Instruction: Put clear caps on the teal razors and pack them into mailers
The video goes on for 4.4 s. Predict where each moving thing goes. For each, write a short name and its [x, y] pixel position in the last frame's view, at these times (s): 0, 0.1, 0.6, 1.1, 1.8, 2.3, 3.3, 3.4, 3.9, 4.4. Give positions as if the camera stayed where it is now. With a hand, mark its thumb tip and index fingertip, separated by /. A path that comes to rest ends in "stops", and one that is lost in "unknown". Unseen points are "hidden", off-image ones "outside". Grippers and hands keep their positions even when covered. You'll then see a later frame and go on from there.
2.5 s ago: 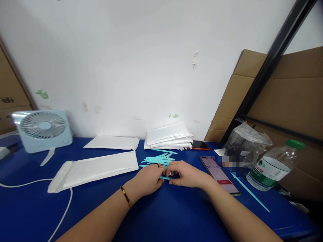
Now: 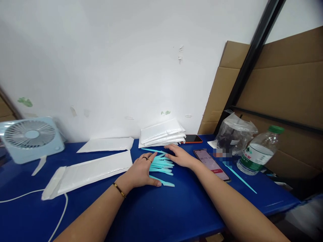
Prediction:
white bubble mailer: [90, 172] [90, 172] [90, 172] [90, 172] [90, 172] [90, 172] [90, 172] [90, 172] [87, 177] [143, 203]
bunch of teal razors: [161, 167] [161, 166] [161, 167] [162, 169] [158, 162] [168, 175] [176, 183] [181, 196] [186, 175] [182, 171]
left hand: [161, 186]/[157, 152] [161, 180]/[157, 151] [162, 168]/[158, 167] [158, 171]/[158, 168] [158, 167]/[158, 166] [167, 170]/[167, 169] [171, 176]/[169, 176] [176, 180]/[174, 182] [138, 175]/[129, 166] [127, 235]/[137, 177]
right hand: [167, 157]/[163, 149] [165, 162]/[162, 149] [165, 177]/[162, 166] [167, 174]/[164, 167] [154, 158]/[155, 157] [174, 191]/[170, 189] [175, 178]/[168, 190] [174, 198]/[169, 209] [184, 191]/[189, 190] [186, 190]/[191, 188]

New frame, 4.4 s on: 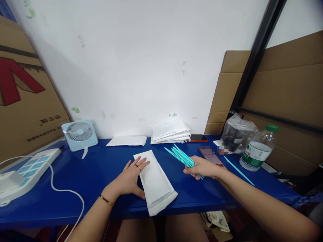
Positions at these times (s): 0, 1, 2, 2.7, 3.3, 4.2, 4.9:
white bubble mailer: [154, 180] [152, 164] [142, 164] [143, 165] [150, 164] [151, 164] [146, 173]
bunch of teal razors: [184, 159] [179, 168] [171, 165] [173, 165] [171, 166] hidden hidden
left hand: [144, 197]/[150, 162] [169, 176]/[174, 161] [160, 175]/[163, 155] [160, 177]/[162, 154] [135, 151]/[130, 150] [159, 180]/[154, 156] [158, 204]/[164, 195]
right hand: [185, 172]/[190, 172] [191, 169]/[186, 165] [177, 159]/[175, 159] [190, 161]/[191, 163] [180, 152]/[173, 151] [175, 160]/[173, 161] [165, 182]/[162, 182]

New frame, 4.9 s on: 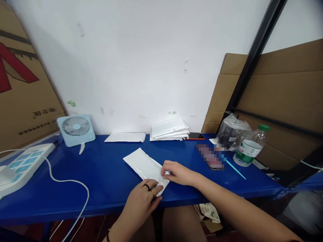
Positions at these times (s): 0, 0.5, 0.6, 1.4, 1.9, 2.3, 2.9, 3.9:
white bubble mailer: [146, 169] [144, 159] [143, 151] [165, 125] stops
white bubble mailer: [126, 137] [126, 137] [126, 137] [124, 137] [131, 145] [136, 143] [149, 133] [144, 115]
bunch of teal razors: hidden hidden hidden hidden hidden hidden [171, 149] [170, 156]
left hand: [160, 197]/[166, 188] [157, 167]/[158, 170] [150, 155]/[152, 150] [131, 144]/[131, 144] [125, 139]/[133, 142] [132, 139]/[131, 139] [151, 126]/[134, 119] [150, 127]/[140, 104]
right hand: [165, 176]/[163, 176] [163, 171]/[162, 170] [164, 153]/[163, 153] [141, 140]/[141, 134] [142, 144]/[136, 144] [159, 141]/[154, 139] [169, 140]/[167, 144] [181, 140]/[178, 142]

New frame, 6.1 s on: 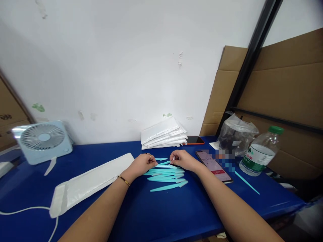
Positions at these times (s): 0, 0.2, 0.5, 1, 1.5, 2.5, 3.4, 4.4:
left hand: [159, 164]/[155, 167] [157, 163]/[155, 166] [154, 161]/[152, 159] [154, 162]/[150, 166] [158, 172]/[155, 172] [156, 165]/[155, 162] [155, 168]/[152, 169] [148, 163]/[146, 161]
right hand: [171, 163]/[171, 162] [171, 161]/[171, 160] [174, 158]/[175, 157] [175, 162]/[176, 161] [177, 170]/[179, 168] [176, 166]/[176, 164] [175, 171]/[177, 169] [178, 159]/[179, 159]

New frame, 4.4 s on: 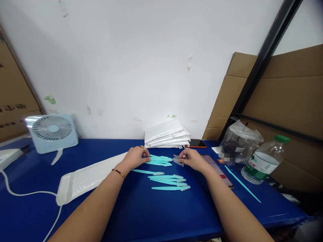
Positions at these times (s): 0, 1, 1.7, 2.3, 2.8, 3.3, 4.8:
teal razor: [170, 188] [170, 188] [170, 188] [170, 188] [171, 189] [168, 167] hidden
left hand: [150, 161]/[148, 159] [162, 176]/[159, 173] [162, 179]/[159, 177] [163, 176]/[160, 176] [167, 188]/[164, 176] [165, 169]/[161, 172] [155, 155]/[155, 150]
right hand: [180, 160]/[181, 160] [177, 179]/[178, 176] [180, 183]/[182, 179] [180, 180]/[180, 175] [181, 163]/[182, 163] [178, 165]/[176, 165] unknown

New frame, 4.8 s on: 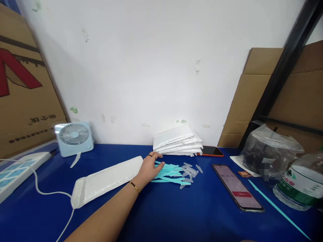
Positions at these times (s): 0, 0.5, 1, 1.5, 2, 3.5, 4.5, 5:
bunch of teal razors: [168, 173] [169, 172] [172, 173] [169, 188] stops
teal razor: hidden hidden hidden [171, 177] [167, 163] hidden hidden hidden
teal razor: hidden hidden hidden hidden hidden [169, 170] [169, 168] [165, 160]
clear razor cap: [199, 169] [199, 169] [199, 169] hidden hidden [199, 168] [177, 168] hidden
left hand: [163, 163]/[162, 157] [171, 180]/[167, 159] [169, 177]/[170, 168] [168, 177]/[169, 176] [163, 162]/[164, 163] [167, 178]/[166, 177] [167, 167]/[167, 169] [167, 173]/[168, 169]

